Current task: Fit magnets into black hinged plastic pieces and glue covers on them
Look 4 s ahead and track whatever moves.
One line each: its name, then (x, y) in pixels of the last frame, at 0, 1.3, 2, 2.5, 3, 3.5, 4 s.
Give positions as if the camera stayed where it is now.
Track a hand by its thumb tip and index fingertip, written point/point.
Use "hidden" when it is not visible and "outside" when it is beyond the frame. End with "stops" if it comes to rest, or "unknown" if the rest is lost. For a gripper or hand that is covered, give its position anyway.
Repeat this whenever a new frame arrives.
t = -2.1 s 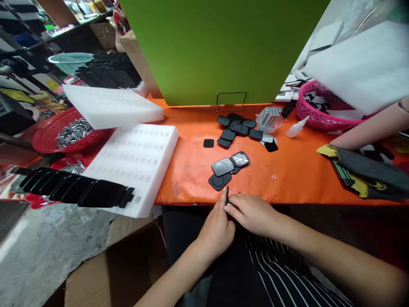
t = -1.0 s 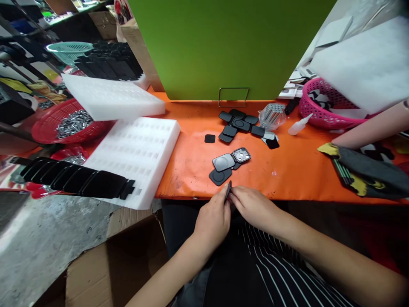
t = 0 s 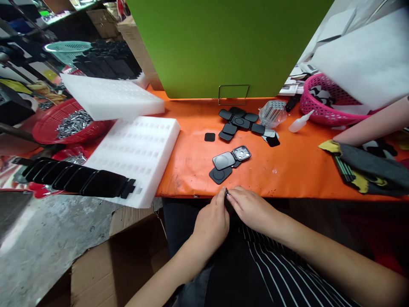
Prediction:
black hinged plastic piece: (226, 196) (228, 209) (216, 196) (224, 200) (217, 185) (195, 165) (197, 158)
stick of stacked silver magnets: hidden (239, 208) (238, 212) (244, 214) (243, 205) (266, 162) hidden
left hand: (224, 208)/(225, 188) (228, 212)/(234, 197) (215, 193)/(218, 185) (224, 206)/(232, 192) (213, 176)/(216, 169) (197, 153)/(194, 144) (207, 163)/(202, 152)
right hand: (229, 197)/(228, 204) (231, 195)/(236, 209) (227, 195)/(224, 204) (230, 191)/(229, 199) (238, 181)/(234, 190) (266, 162)/(262, 163) (261, 166)/(260, 166)

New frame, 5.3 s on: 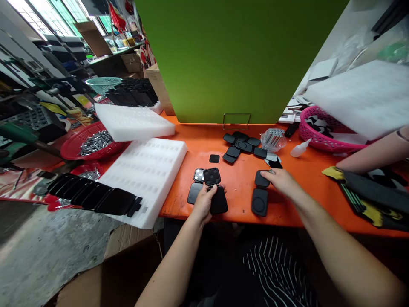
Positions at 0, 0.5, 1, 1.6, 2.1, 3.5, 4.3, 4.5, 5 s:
black hinged plastic piece: (216, 191) (211, 203) (220, 205) (217, 208) (223, 202) (231, 208) (228, 213) (228, 215) (233, 220)
black hinged plastic piece: (261, 194) (250, 191) (257, 187) (242, 185) stops
stick of stacked silver magnets: (271, 172) (264, 169) (264, 187) (238, 195) (225, 202) (237, 211) (230, 208) (232, 208) (230, 229)
left hand: (219, 185)/(220, 182) (216, 199)/(217, 190) (225, 202)/(225, 194) (222, 211)/(220, 198) (231, 221)/(229, 199) (234, 223)/(234, 203) (235, 217)/(236, 206) (235, 220)/(238, 210) (234, 221)/(238, 214)
right hand: (260, 173)/(267, 181) (258, 170)/(258, 176) (257, 189)/(265, 195) (241, 196)/(240, 199) (230, 204)/(230, 207) (234, 214)/(237, 220) (235, 208)/(235, 219) (237, 208)/(239, 222) unknown

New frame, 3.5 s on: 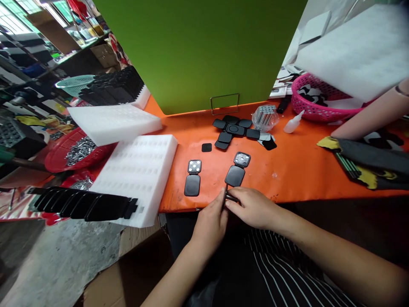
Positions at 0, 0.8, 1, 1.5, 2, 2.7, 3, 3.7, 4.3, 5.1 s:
black hinged plastic piece: (225, 196) (223, 202) (223, 204) (229, 207) (221, 200) (225, 195) (221, 195) (232, 209) (223, 199) (227, 208)
stick of stacked silver magnets: (231, 198) (223, 196) (225, 197) (222, 218) (217, 252) (229, 198) (237, 195) (244, 207) (243, 207) (245, 214)
left hand: (230, 210)/(228, 190) (229, 204)/(230, 193) (229, 207)/(232, 196) (229, 208)/(233, 200) (222, 199)/(227, 194) (229, 208)/(232, 198) (225, 199)/(219, 181) (231, 219)/(237, 196) (225, 200)/(226, 189) (226, 216)/(232, 198)

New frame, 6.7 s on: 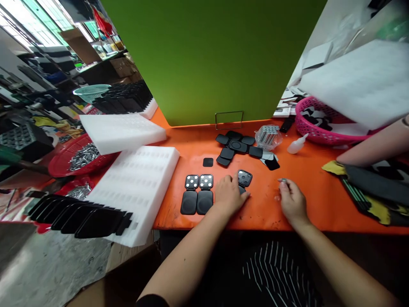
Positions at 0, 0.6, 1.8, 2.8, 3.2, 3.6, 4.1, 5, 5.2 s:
black hinged plastic piece: (242, 185) (237, 200) (233, 205) (233, 217) (237, 222) (234, 218) (235, 217) (226, 214) (233, 216)
stick of stacked silver magnets: (282, 182) (242, 197) (236, 216) (244, 208) (253, 216) (253, 208) (239, 208) (239, 217) (243, 222)
left hand: (246, 192)/(235, 173) (240, 212)/(241, 194) (242, 222)/(235, 195) (237, 224)/(237, 209) (236, 230)/(240, 209) (241, 223)/(237, 206) (239, 228)/(237, 206) (228, 213)/(230, 212) (236, 219)/(239, 212)
right hand: (280, 183)/(278, 180) (244, 198)/(241, 200) (233, 218)/(238, 223) (242, 207)/(248, 220) (247, 208)/(251, 223) (251, 196)/(244, 207) (241, 213)/(240, 219) (238, 211)/(236, 225) (239, 211)/(244, 227)

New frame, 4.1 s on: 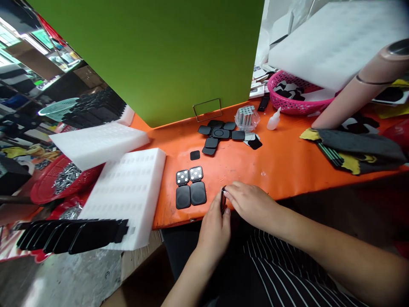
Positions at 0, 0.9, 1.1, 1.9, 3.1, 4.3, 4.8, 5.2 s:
black hinged plastic piece: (223, 200) (215, 199) (221, 199) (219, 187) (208, 183) stops
black hinged plastic piece: (206, 130) (206, 130) (206, 130) (206, 130) (207, 130) (211, 202) (220, 194) (220, 193)
stick of stacked silver magnets: (226, 191) (227, 199) (232, 202) (254, 173) hidden (244, 187) (223, 190) (225, 196)
left hand: (229, 209)/(225, 189) (216, 198)/(219, 197) (224, 202)/(227, 195) (216, 182)/(209, 169) (218, 142)/(213, 139) (207, 188)/(211, 186) (225, 209)/(222, 182) (229, 209)/(221, 184)
right hand: (227, 195)/(228, 201) (225, 193)/(226, 207) (226, 194)/(233, 207) (247, 163)/(246, 172) (244, 169)/(244, 174) (240, 188)/(237, 190) (224, 192)/(226, 198) (219, 204)/(224, 200)

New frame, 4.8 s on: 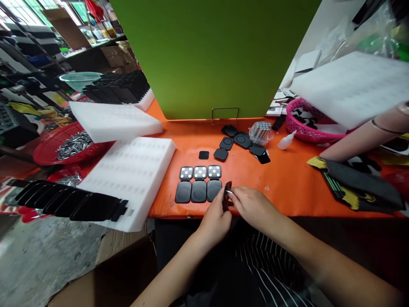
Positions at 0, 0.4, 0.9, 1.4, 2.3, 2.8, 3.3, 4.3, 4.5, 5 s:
black hinged plastic piece: (227, 196) (227, 195) (226, 195) (227, 194) (230, 203) (224, 203) (242, 212) (249, 216) (259, 212) (240, 184)
stick of stacked silver magnets: (230, 194) (231, 199) (229, 196) (230, 205) (235, 200) (239, 199) (253, 211) (262, 223) (268, 215) (274, 187)
left hand: (229, 212)/(231, 185) (234, 212)/(230, 187) (229, 211)/(228, 184) (235, 209)/(231, 188) (231, 215)/(233, 195) (229, 202)/(230, 194) (240, 217)/(247, 202) (250, 222)/(258, 208) (257, 215)/(266, 202) (246, 187)/(246, 170)
right hand: (232, 195)/(231, 201) (225, 205)/(229, 203) (231, 198)/(228, 203) (225, 205)/(230, 211) (232, 203)/(233, 208) (238, 195)/(236, 204) (247, 201)/(253, 215) (253, 208)/(254, 215) (260, 200)/(265, 209) (276, 180)/(271, 186)

